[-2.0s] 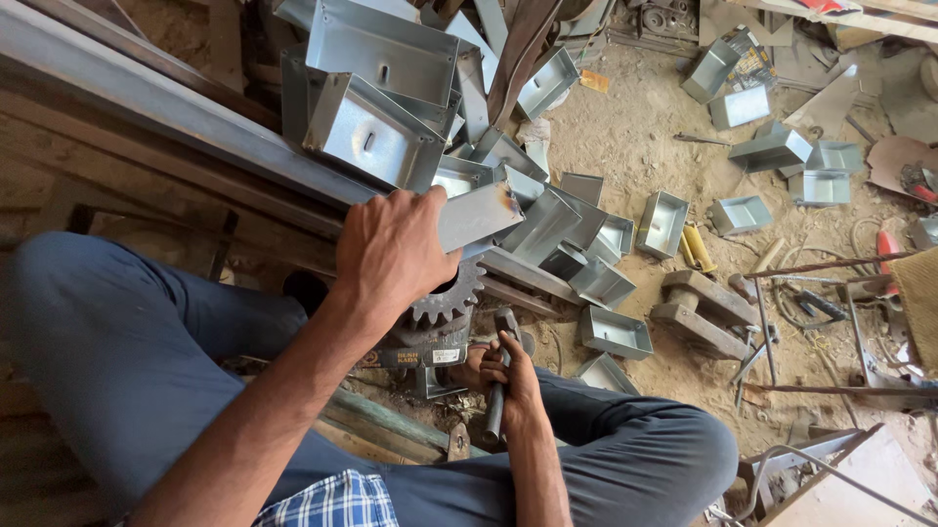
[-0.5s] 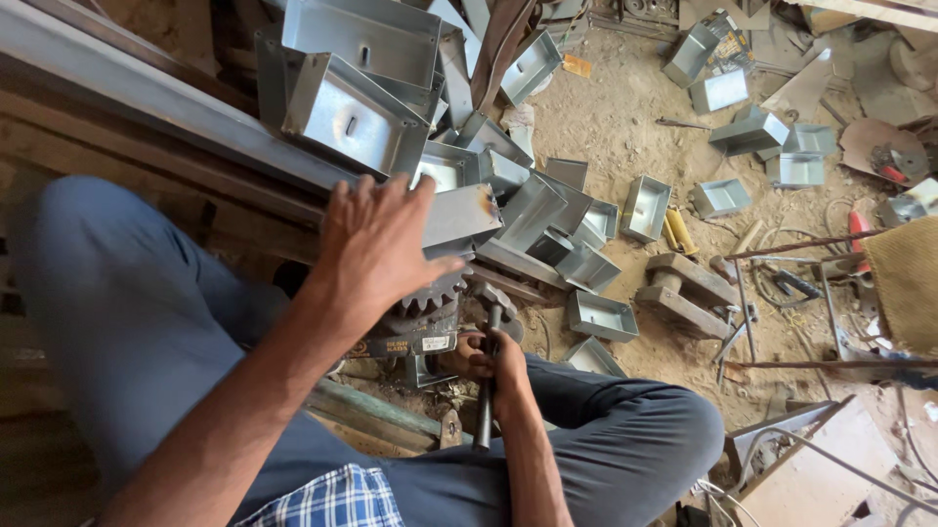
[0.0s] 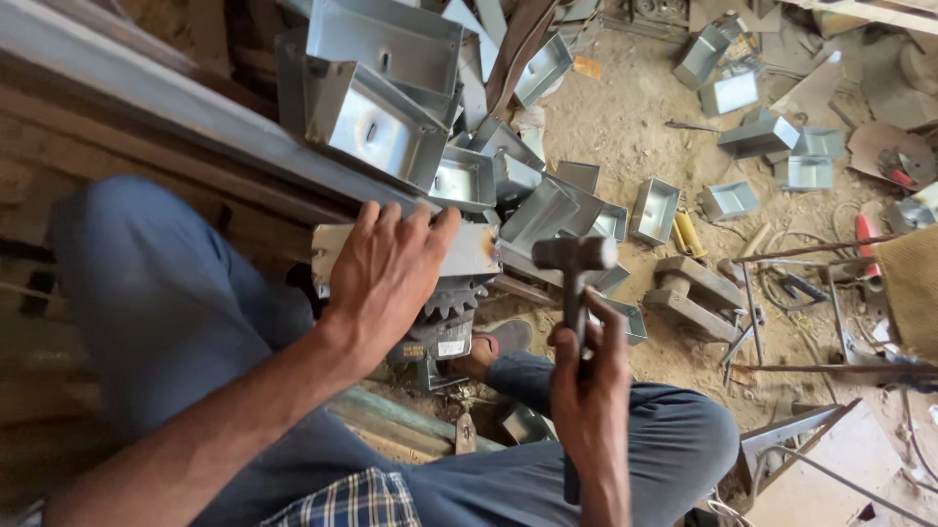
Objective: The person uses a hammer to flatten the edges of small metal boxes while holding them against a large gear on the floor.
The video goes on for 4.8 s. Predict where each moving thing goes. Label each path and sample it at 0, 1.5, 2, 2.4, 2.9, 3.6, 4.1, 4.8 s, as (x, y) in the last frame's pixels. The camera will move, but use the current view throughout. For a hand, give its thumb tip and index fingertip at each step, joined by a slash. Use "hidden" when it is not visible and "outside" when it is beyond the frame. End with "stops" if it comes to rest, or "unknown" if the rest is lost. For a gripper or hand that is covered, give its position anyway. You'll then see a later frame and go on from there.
galvanized metal box with scorched corners: (410, 255) (474, 219) (487, 222) (483, 220) (480, 223) (478, 214) stops
hammer: (575, 329) (499, 205) (513, 182) (498, 218) (505, 239) (530, 277) (553, 262) (587, 277)
left hand: (418, 243)/(436, 204) (443, 224)/(441, 203) (444, 230)/(443, 203) (446, 228)/(447, 200) (445, 225)/(442, 198) (444, 226)/(440, 195) (441, 226)/(442, 198) (433, 234)/(437, 195)
right hand: (569, 333)/(582, 302) (494, 252)/(499, 180) (510, 243)/(521, 169) (495, 267)/(503, 179) (507, 292)/(504, 214) (522, 315)/(536, 239) (544, 314)/(570, 240) (577, 317)/(608, 241)

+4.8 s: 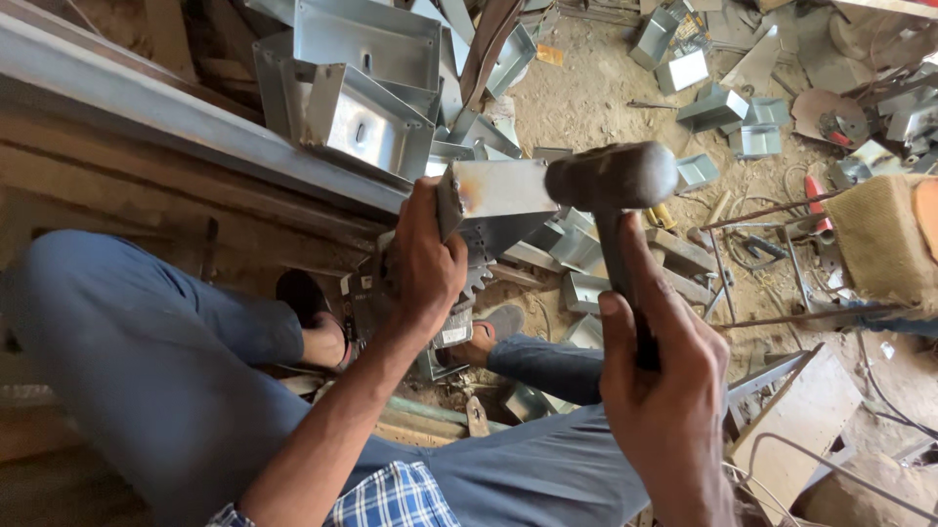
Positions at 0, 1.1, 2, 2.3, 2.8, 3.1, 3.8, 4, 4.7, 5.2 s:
galvanized metal box with scorched corners: (492, 205) (492, 214) (498, 219) (485, 235) (540, 231) (479, 234) (458, 250) stops
hammer: (619, 256) (624, 234) (554, 364) (542, 365) stops
left hand: (446, 231)/(449, 192) (441, 233)/(444, 198) (477, 275)/(475, 197) (441, 323)/(471, 242) (506, 301)/(549, 173) (456, 313)/(484, 183) (443, 322)/(471, 200) (479, 307)/(470, 195) (519, 246)/(468, 217) (518, 245)/(470, 213)
right hand: (612, 296)/(636, 220) (605, 273)/(625, 205) (554, 339)/(561, 317) (542, 339)/(549, 318) (541, 343)/(541, 324) (541, 341)/(540, 323) (538, 337)/(538, 323) stops

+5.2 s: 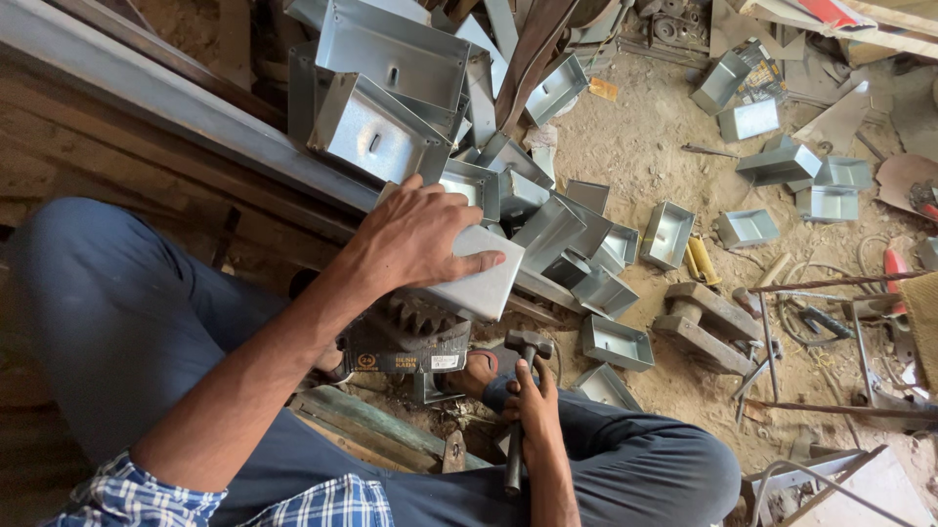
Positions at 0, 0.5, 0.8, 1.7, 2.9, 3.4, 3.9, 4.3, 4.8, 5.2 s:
galvanized metal box with scorched corners: (447, 259) (448, 258) (449, 259) (447, 258) (446, 258) (443, 258) (440, 261) (422, 265) (399, 282) (415, 245)
left hand: (497, 264)/(462, 227) (497, 264)/(461, 228) (497, 262)/(461, 228) (496, 263)/(462, 228) (495, 259)/(465, 226) (462, 347)/(511, 228) (466, 286)/(451, 184) (460, 282)/(443, 187) (460, 312)/(441, 238) (467, 222)/(408, 232)

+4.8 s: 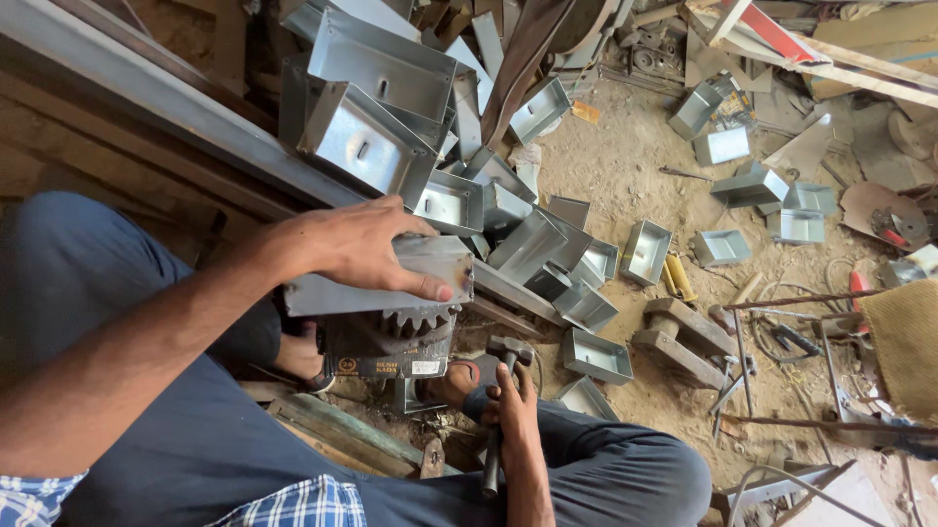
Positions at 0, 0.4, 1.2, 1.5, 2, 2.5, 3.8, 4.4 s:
galvanized metal box with scorched corners: (381, 275) (398, 239) (400, 237) (401, 237) (401, 237) (402, 236) stops
left hand: (440, 305)/(425, 235) (449, 217)/(391, 226) (456, 215)/(400, 226) (455, 217)/(398, 231) (454, 218)/(398, 230) (455, 220)/(397, 231) (455, 217)/(398, 228) (420, 236)/(415, 193)

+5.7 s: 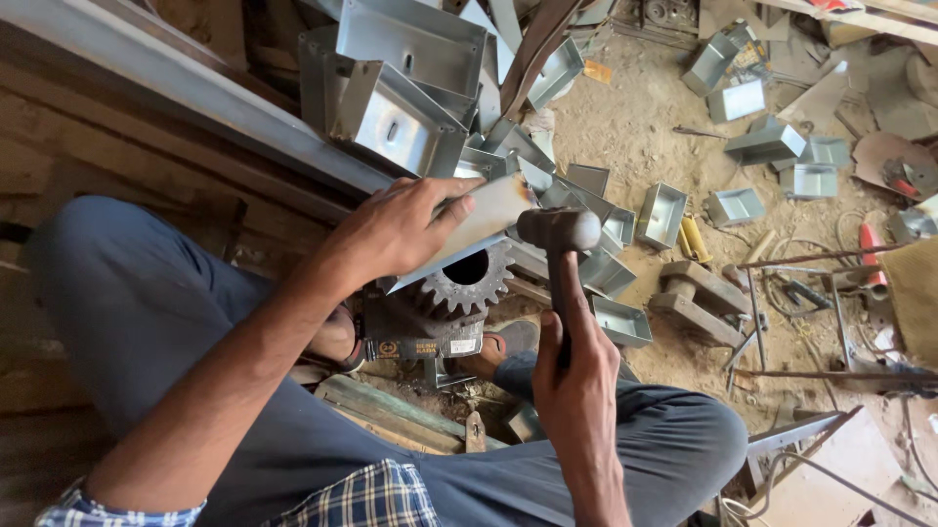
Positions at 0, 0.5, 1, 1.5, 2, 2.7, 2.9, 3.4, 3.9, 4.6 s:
galvanized metal box with scorched corners: (457, 228) (462, 234) (480, 217) (485, 220) (486, 211) (495, 204) (489, 203) (496, 207) (491, 211) (498, 200)
hammer: (561, 285) (547, 361) (521, 386) (523, 383) (533, 374) (534, 316) (522, 309) (579, 292) (580, 277) (530, 392)
left hand: (473, 200)/(471, 180) (441, 243)/(449, 206) (442, 214)/(466, 193) (450, 233)/(471, 192) (446, 225)/(471, 191) (433, 218)/(476, 193) (428, 214)/(475, 190) (435, 217)/(478, 192) (427, 220)/(471, 196) (558, 218)/(522, 126)
right hand: (550, 309)/(572, 250) (552, 349)/(568, 315) (526, 362)/(524, 379) (531, 358)/(527, 376) (538, 356)/(546, 330) (538, 354)/(544, 293) (520, 346)/(529, 284) (573, 322)/(591, 261) (570, 310)/(590, 254) (539, 365)/(531, 360)

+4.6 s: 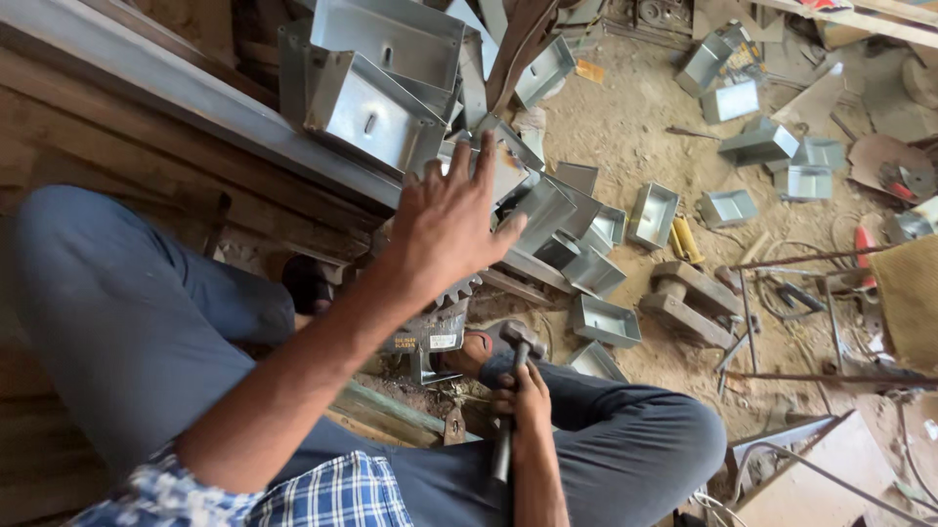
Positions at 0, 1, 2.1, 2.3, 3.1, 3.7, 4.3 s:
galvanized metal box with scorched corners: (462, 198) (460, 198) (464, 198) (464, 198) (464, 200) (466, 199) (482, 177)
left hand: (522, 214)/(483, 123) (496, 216)/(462, 149) (503, 219)/(468, 154) (502, 219)/(467, 153) (502, 221)/(467, 151) (505, 222)/(469, 154) (421, 187)/(426, 128)
right hand: (520, 366)/(513, 361) (506, 359)/(499, 360) (505, 360)/(499, 353) (505, 360)/(499, 355) (504, 361)/(499, 357) (503, 361)/(499, 356) (508, 355)/(504, 339)

